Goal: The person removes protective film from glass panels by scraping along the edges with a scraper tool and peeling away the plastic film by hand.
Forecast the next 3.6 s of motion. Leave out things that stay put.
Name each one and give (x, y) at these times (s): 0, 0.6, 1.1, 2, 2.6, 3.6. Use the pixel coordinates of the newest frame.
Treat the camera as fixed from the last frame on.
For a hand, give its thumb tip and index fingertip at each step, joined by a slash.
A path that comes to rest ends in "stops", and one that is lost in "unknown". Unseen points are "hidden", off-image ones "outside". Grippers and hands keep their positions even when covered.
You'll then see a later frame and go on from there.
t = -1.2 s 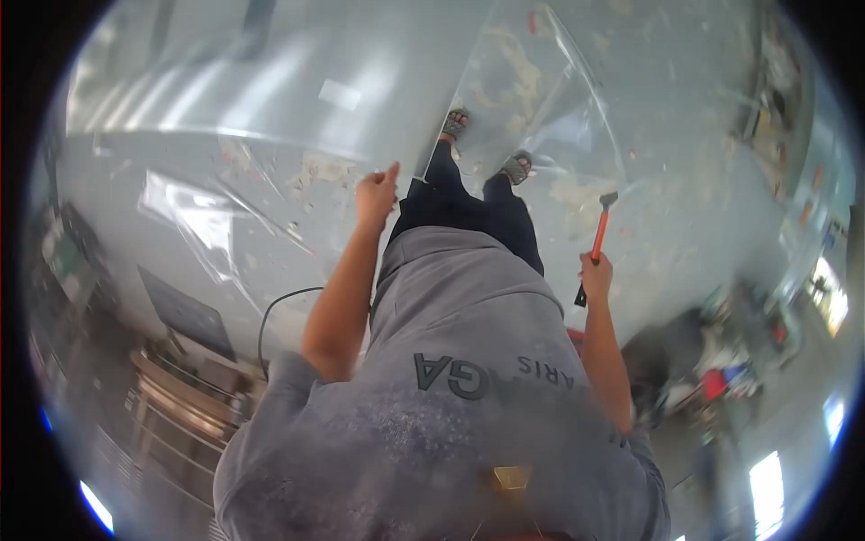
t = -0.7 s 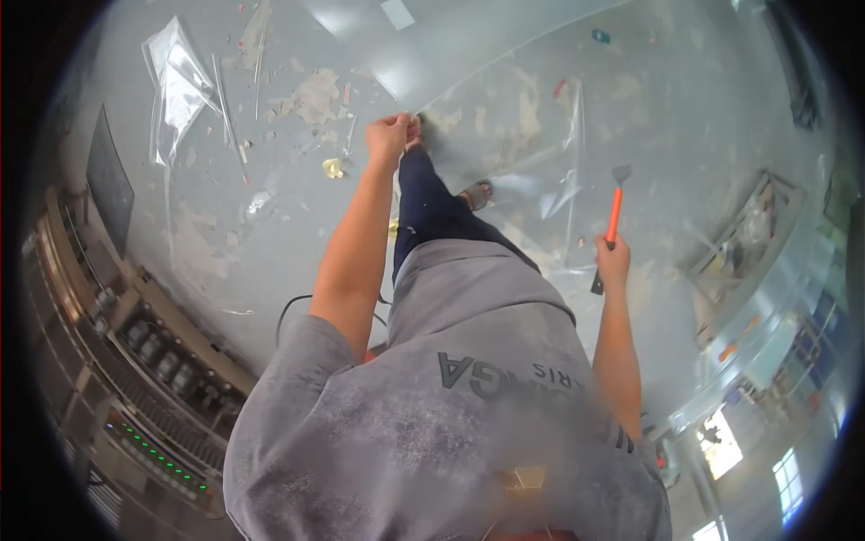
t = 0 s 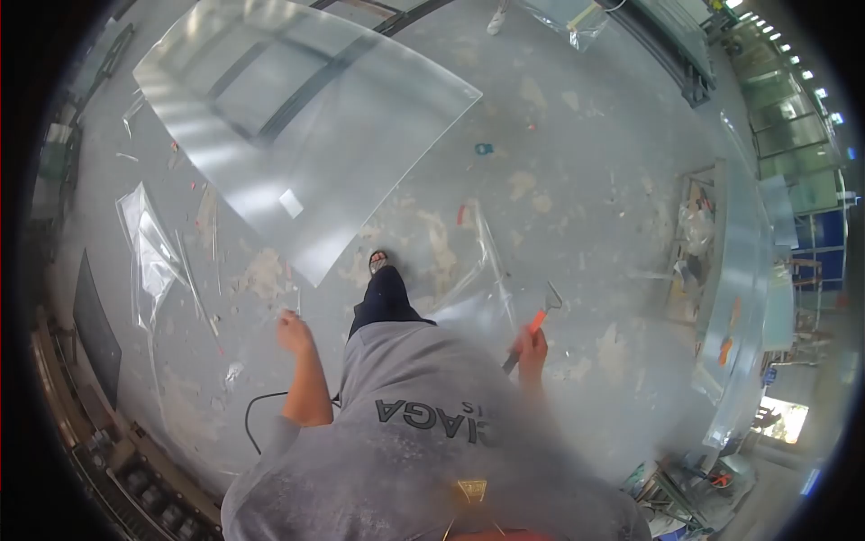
scraper with orange and black handle: (535, 325) (526, 146) (479, 82) (396, 24) (385, 24) (441, 39)
left hand: (286, 307)/(293, 312) (463, 130)/(467, 141) (490, 111)/(493, 118) (351, 62)/(332, 66) stops
right hand: (526, 326)/(522, 327) (530, 127)/(519, 137) (480, 71)/(465, 79) (399, 25)/(389, 21) (385, 23)/(375, 23) (433, 40)/(435, 46)

